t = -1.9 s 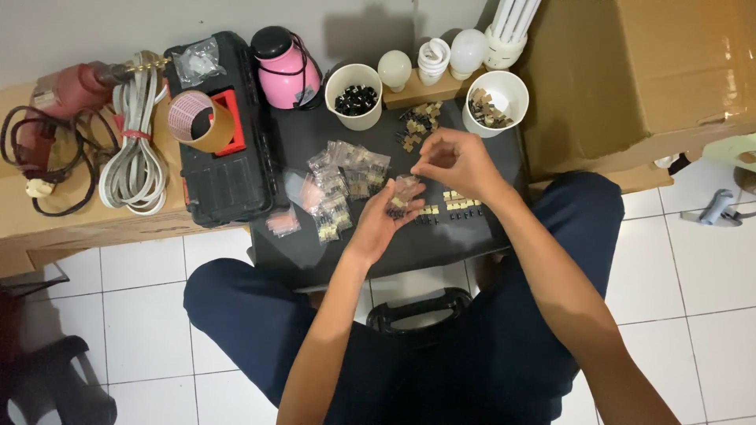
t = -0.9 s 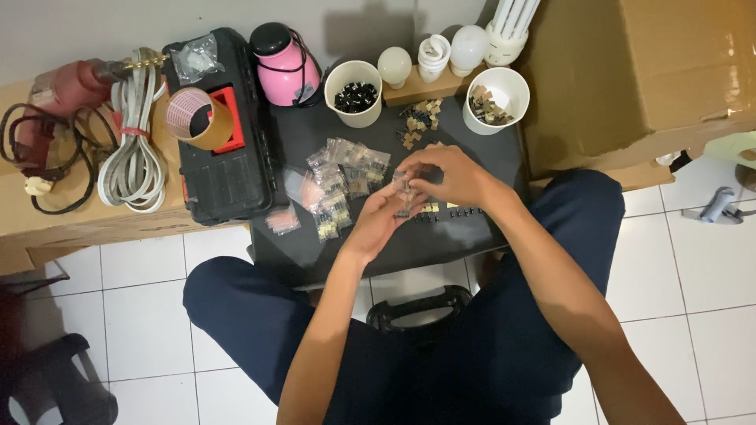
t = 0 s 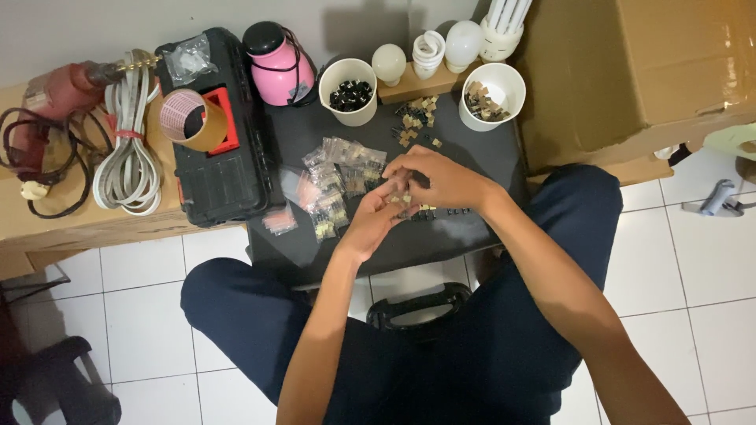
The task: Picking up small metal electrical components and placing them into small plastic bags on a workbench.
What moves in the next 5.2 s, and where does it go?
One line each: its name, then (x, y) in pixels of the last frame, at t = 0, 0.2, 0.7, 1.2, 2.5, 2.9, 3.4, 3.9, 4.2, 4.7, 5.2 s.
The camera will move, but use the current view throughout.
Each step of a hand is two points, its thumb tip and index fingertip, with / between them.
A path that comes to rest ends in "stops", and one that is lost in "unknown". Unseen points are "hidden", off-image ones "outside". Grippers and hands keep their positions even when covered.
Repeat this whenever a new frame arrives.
small clear plastic bag: (403, 195) (400, 197) (397, 195) (386, 191) (381, 189) (387, 192) (397, 193) (395, 196) (398, 194) (401, 196) (398, 191)
small metal component with leads: hidden hidden hidden (413, 207) hidden (404, 161) (400, 179) (396, 188) hidden hidden hidden
left hand: (408, 202)/(405, 178) (404, 190)/(403, 175) (383, 175)/(411, 175) (370, 173)/(397, 166) (367, 174)/(391, 161) (373, 174)/(397, 166) (387, 177)/(406, 175) (388, 179)/(409, 177) (405, 194)/(409, 173) (402, 194)/(408, 174) (408, 199)/(409, 171)
right hand: (413, 183)/(388, 179) (407, 188)/(385, 173) (400, 181)/(385, 153) (411, 160)/(403, 136) (411, 207)/(407, 196) (413, 150)/(421, 144) (405, 167)/(405, 156) (397, 179)/(392, 163) (398, 189)/(390, 162) (401, 189)/(388, 171) (406, 173)/(397, 151)

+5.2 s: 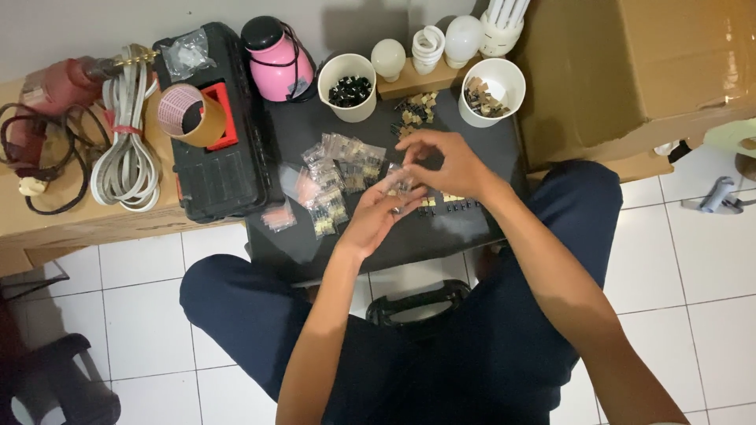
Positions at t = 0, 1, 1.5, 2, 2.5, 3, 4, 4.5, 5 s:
small metal component with leads: (419, 205) (419, 205) (418, 206) (412, 188) (404, 163) (402, 181) (397, 191) hidden hidden
left hand: (408, 196)/(409, 168) (373, 173)/(393, 159) (372, 174)/(393, 161) (372, 173)/(394, 162) (386, 175)/(403, 169) (393, 178)/(411, 177) (409, 202)/(411, 171) (408, 202)/(418, 177) (405, 199)/(413, 179)
right hand: (406, 170)/(398, 148) (417, 218)/(417, 199) (414, 220)/(414, 199) (413, 203)/(411, 195) (416, 161)/(421, 148) (409, 172)/(408, 158) (400, 185)/(394, 162) (399, 185)/(392, 170) (400, 184)/(393, 172)

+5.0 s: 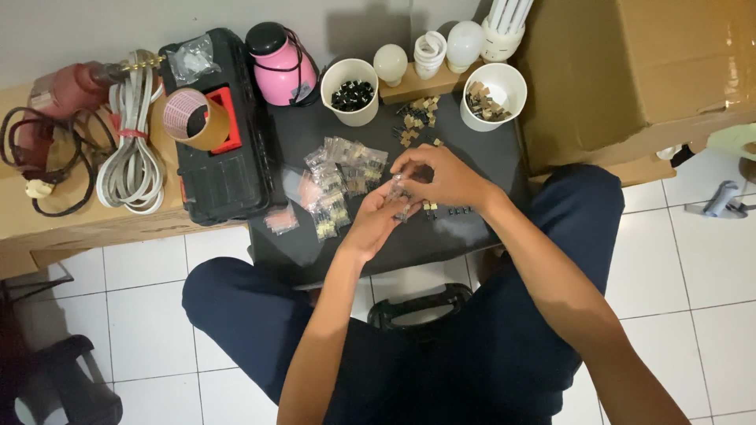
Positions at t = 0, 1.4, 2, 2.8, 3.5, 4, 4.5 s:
small clear plastic bag: (403, 198) (387, 192) (386, 191) (390, 192) (404, 196) stops
small metal component with leads: (426, 207) (426, 207) (429, 205) (410, 152) (405, 177) (403, 186) hidden
left hand: (406, 201)/(414, 181) (369, 175)/(387, 162) (371, 176)/(388, 163) (392, 191)/(399, 164) (403, 196)/(410, 176) stops
right hand: (401, 186)/(394, 174) (426, 215)/(425, 197) (427, 220)/(428, 200) (417, 158)/(420, 147) (412, 167)/(405, 159) (399, 177)/(396, 165) (401, 182)/(394, 170)

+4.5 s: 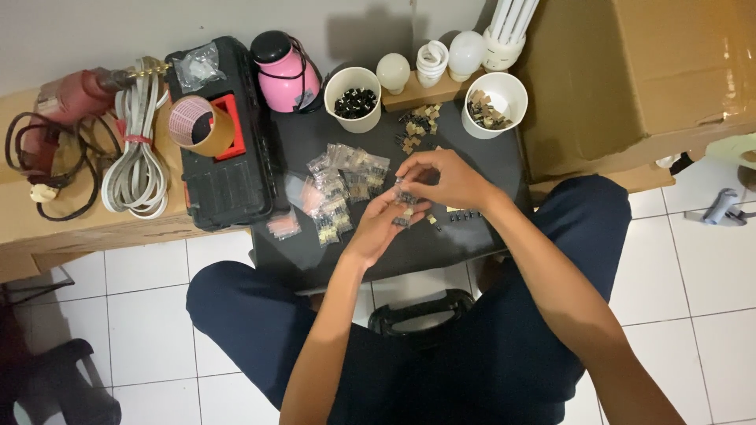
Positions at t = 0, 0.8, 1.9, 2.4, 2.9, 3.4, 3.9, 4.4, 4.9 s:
small clear plastic bag: (405, 205) (409, 206) (392, 197) (392, 198) (404, 205) (410, 206) (408, 207) (408, 205) (392, 193)
small metal component with leads: (431, 218) (431, 218) (431, 218) (433, 219) (425, 172) (411, 191) (407, 198) hidden hidden
left hand: (407, 202)/(416, 184) (413, 204)/(424, 187) (375, 180)/(396, 171) (376, 182)/(398, 171) (393, 189)/(414, 181) (417, 208)/(424, 191) (412, 205)/(421, 189) (406, 196)/(414, 185) (383, 180)/(404, 170)
right hand: (403, 189)/(396, 178) (425, 187)/(413, 183) (431, 220)/(428, 208) (439, 229)/(435, 217) (437, 163)/(443, 156) (416, 185)/(420, 173) (409, 188)/(407, 178) (408, 193)/(398, 179) (395, 182)/(398, 185)

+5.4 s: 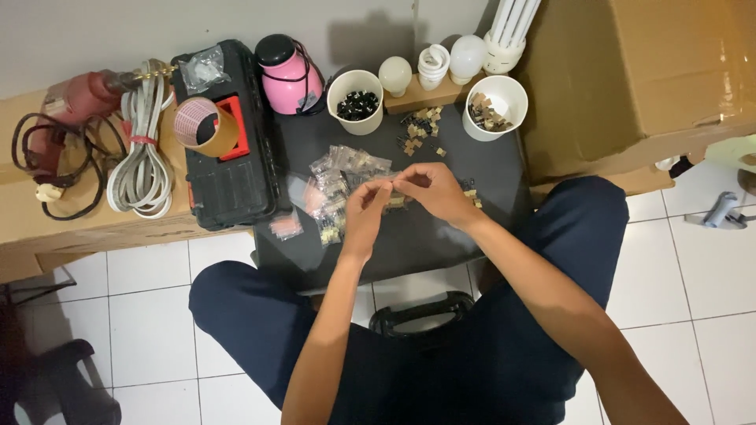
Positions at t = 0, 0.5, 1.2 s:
left hand: (391, 181)/(398, 186) (381, 167)/(393, 181) (380, 170)/(386, 171)
right hand: (393, 182)/(391, 185) (385, 172)/(382, 173) (390, 170)/(388, 166)

